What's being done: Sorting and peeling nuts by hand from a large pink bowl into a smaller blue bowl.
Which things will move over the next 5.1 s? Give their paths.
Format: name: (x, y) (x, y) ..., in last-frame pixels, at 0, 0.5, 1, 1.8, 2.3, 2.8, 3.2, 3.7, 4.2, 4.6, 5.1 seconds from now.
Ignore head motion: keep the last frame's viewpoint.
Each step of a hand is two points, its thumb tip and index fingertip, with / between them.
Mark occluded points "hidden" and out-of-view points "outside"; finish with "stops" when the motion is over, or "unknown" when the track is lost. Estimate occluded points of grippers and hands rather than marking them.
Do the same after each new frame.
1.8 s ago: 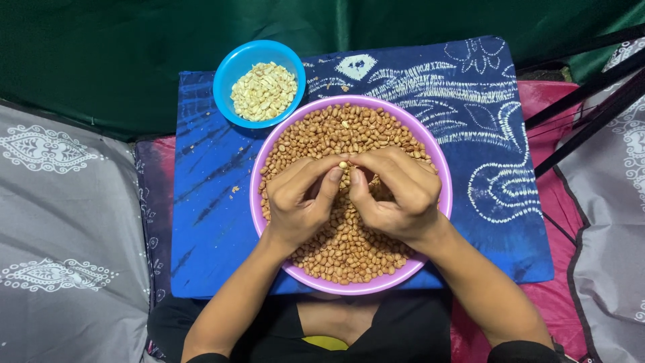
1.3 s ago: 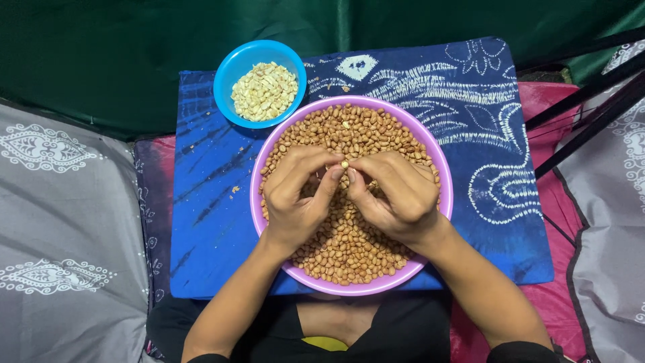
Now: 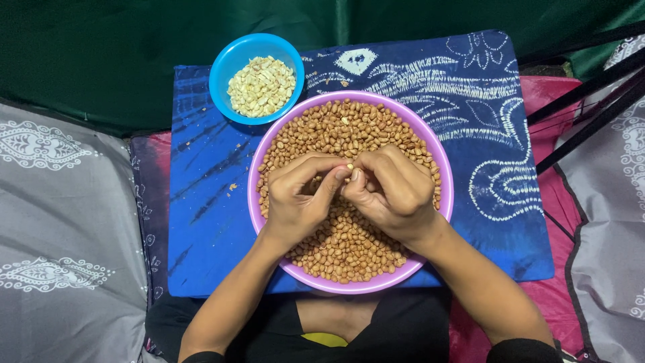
peanut: (350, 167) (352, 170) (343, 161) (346, 171) (353, 176) (352, 175) (356, 181) (349, 174) stops
left hand: (342, 165)/(349, 163) (349, 172)/(352, 169) (337, 160)/(340, 143) (344, 172)/(341, 171) (347, 178)/(349, 175) (345, 175)/(348, 175) (348, 181)/(352, 177) (345, 172)/(345, 173) (344, 170)/(344, 168) stops
right hand: (354, 163)/(353, 166) (359, 171)/(356, 172) (357, 171)/(355, 176) (353, 171)/(349, 169) (362, 169)/(354, 170) (361, 171)/(354, 173) (372, 170)/(362, 176) (358, 172)/(353, 170) (367, 171)/(358, 170) (360, 172)/(354, 168) (357, 172)/(355, 164)

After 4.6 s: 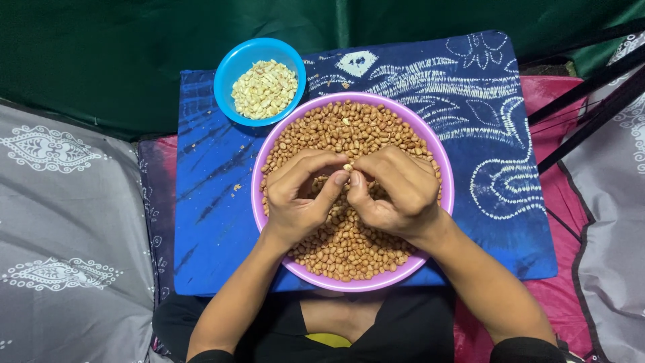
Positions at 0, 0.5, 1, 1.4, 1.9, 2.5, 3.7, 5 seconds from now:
right hand: (359, 171)/(353, 168) (355, 171)/(354, 164) (357, 159)/(348, 162) (355, 162)/(351, 155) (353, 159)/(346, 156) (353, 160)/(348, 157) (357, 168)/(349, 164) (357, 166)/(352, 167)

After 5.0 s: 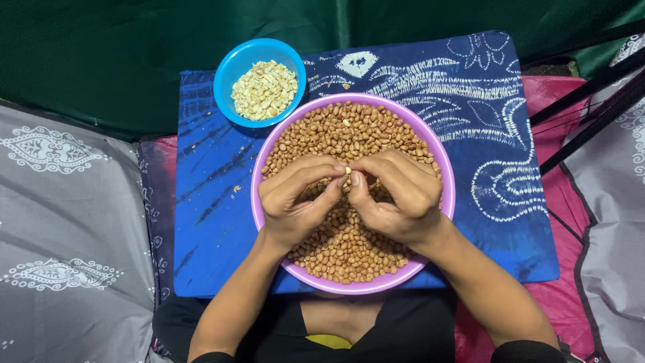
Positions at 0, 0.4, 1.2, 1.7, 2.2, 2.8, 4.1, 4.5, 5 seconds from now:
left hand: (343, 174)/(340, 171) (342, 175)/(342, 172) (341, 174)/(341, 171) (344, 174)/(343, 170) (341, 176)/(345, 173) (341, 176)/(326, 161) (344, 170)/(343, 166) stops

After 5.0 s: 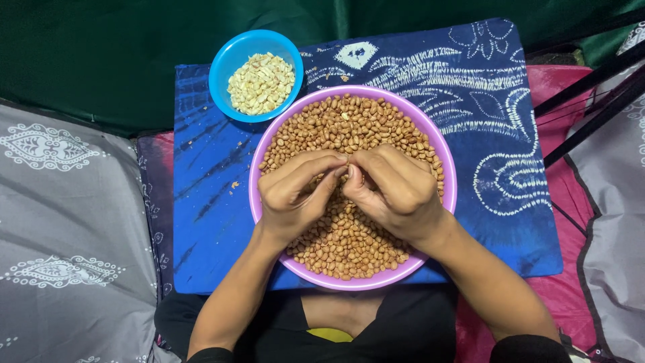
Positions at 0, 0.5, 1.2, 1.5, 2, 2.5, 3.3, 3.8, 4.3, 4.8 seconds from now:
right hand: (354, 161)/(348, 162) (357, 163)/(351, 163) (349, 170)/(344, 160) (353, 161)/(344, 160) (358, 164)/(350, 163) (354, 169)/(349, 160) (355, 166)/(345, 163) (358, 162)/(343, 162) (345, 172)/(343, 163) (351, 165)/(346, 163)

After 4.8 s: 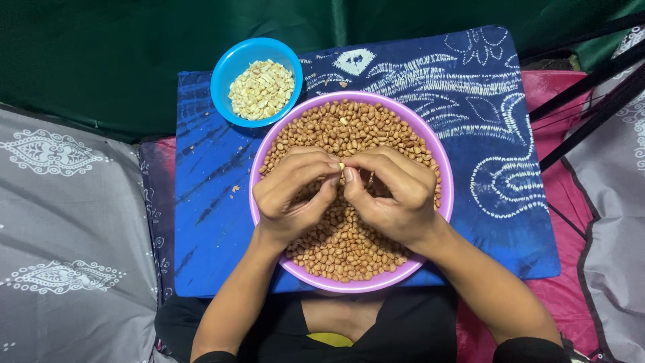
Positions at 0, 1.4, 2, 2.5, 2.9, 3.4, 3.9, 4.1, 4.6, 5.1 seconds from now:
left hand: (338, 170)/(336, 169) (338, 177)/(341, 172) (342, 177)/(342, 176) (346, 181)/(340, 181) (339, 174)/(335, 173) (341, 172)/(337, 173) (341, 174)/(337, 172) (342, 178)/(338, 178) (345, 179)/(340, 178) (340, 174)/(341, 169)
right hand: (350, 166)/(345, 164) (357, 166)/(350, 167) (354, 166)/(349, 167) (368, 167)/(362, 183) (356, 170)/(348, 169) (353, 170)/(350, 172) (354, 172)/(348, 173) (352, 172)/(348, 172) (354, 170)/(346, 171) (358, 173)/(352, 174)

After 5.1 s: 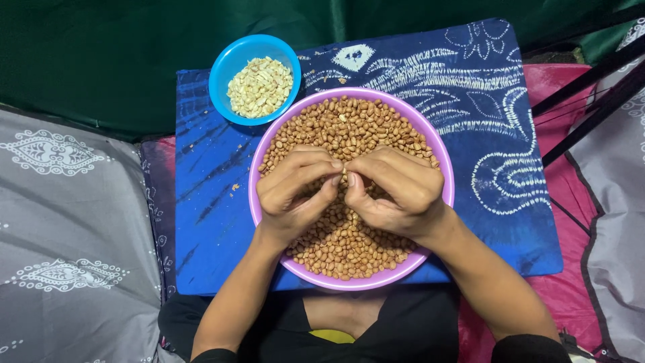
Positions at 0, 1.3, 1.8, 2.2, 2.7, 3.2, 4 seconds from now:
right hand: (357, 170)/(350, 172) (363, 175)/(360, 181) (350, 168)/(348, 167) (351, 168)/(346, 167) (353, 169)/(346, 169) (355, 164)/(356, 179) (359, 181)/(340, 177)

